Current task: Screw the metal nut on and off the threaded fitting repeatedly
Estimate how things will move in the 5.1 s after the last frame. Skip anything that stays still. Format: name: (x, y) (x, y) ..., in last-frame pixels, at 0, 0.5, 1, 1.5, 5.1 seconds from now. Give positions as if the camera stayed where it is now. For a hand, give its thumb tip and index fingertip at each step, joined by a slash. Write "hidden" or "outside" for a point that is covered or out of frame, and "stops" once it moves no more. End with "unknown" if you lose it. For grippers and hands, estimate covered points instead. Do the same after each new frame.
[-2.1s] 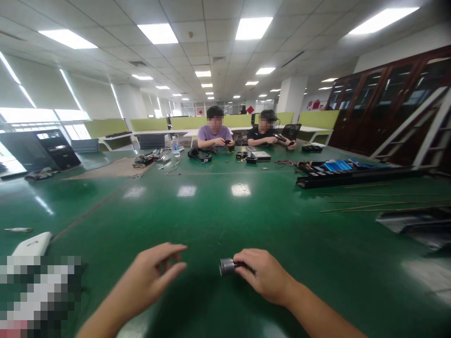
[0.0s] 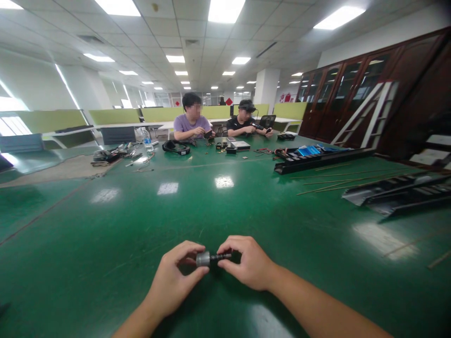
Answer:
right hand: (221, 264)/(219, 258) (224, 260)/(222, 255) (226, 257)/(225, 254) (227, 257)/(225, 253) (243, 274)/(226, 257)

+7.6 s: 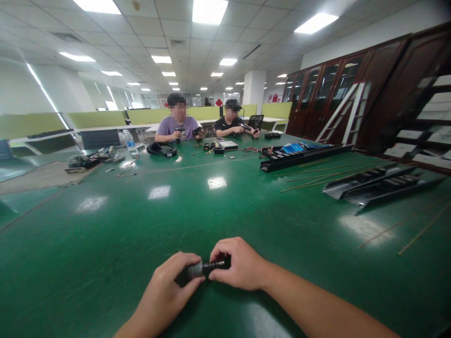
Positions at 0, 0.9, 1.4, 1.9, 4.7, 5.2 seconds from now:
metal socket fitting with dark shank: (204, 269) (200, 264) (198, 263) (195, 262) hidden hidden
left hand: (199, 277)/(201, 263) (198, 274)/(198, 259) (195, 271)/(196, 257) (192, 270)/(194, 256) unknown
right hand: (212, 278)/(213, 267) (213, 268)/(215, 264) (214, 266)/(215, 261) (214, 264)/(215, 259) (210, 292)/(201, 277) (209, 298)/(201, 281)

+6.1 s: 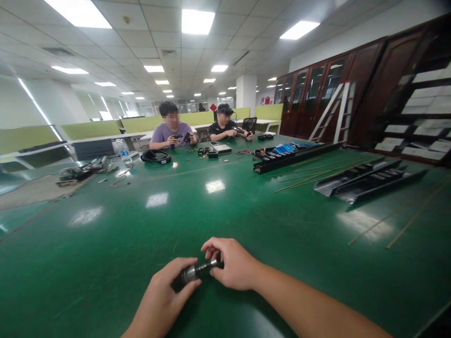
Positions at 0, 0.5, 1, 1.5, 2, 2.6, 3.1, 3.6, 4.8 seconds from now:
metal socket fitting with dark shank: (198, 270) (197, 272) (200, 275) (198, 275) (198, 275) (197, 273) (195, 271) (192, 269) (186, 265)
left hand: (197, 279)/(199, 264) (192, 279)/(197, 262) (194, 283)/(197, 270) (194, 283)/(196, 270) (194, 282)/(196, 270) (192, 281)/(195, 269) (190, 279)/(192, 268) (187, 277)/(189, 265) (183, 272)/(182, 260)
right hand: (215, 273)/(203, 254) (206, 282)/(201, 267) (204, 284)/(199, 273) (204, 282)/(201, 274) (204, 282)/(203, 274) (203, 278)/(204, 274) (204, 276)/(205, 272) (206, 272)/(207, 269) (208, 269)/(208, 267)

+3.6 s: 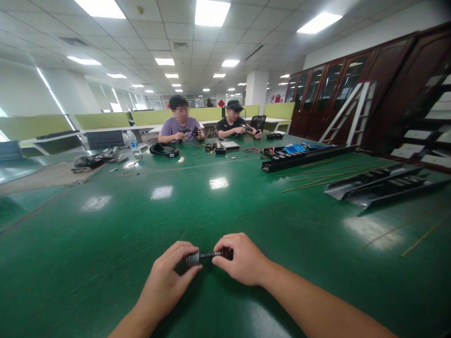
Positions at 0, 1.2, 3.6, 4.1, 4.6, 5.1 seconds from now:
metal socket fitting with dark shank: (201, 257) (196, 253) hidden hidden (157, 251) (203, 263)
right hand: (214, 261)/(215, 259) (217, 259)/(217, 257) (217, 287)/(205, 275) (218, 288)/(205, 273) (218, 262)/(214, 255) (216, 272)/(211, 254)

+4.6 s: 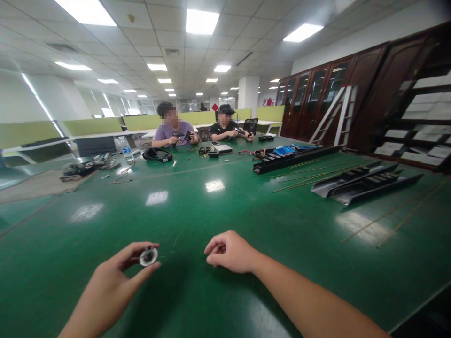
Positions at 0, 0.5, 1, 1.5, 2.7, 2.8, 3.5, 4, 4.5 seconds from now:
metal socket fitting with dark shank: (149, 255) (195, 265) (194, 266) (197, 270) (195, 270) (194, 270) (192, 266) (190, 264) (188, 264)
left hand: (167, 262)/(165, 245) (192, 273)/(193, 262) (190, 274)/(192, 261) (193, 277)/(195, 266) (190, 277)/(192, 266) (190, 276)/(192, 266) (188, 273)/(189, 262) (186, 272)/(187, 260) (184, 271)/(186, 259)
right hand: (209, 263)/(205, 256) (207, 273)/(202, 256) (204, 279)/(200, 260) (202, 282)/(199, 269) (203, 278)/(203, 269) (203, 277)/(203, 268) (204, 270)/(204, 265) (205, 267)/(204, 263) (205, 265)/(204, 261)

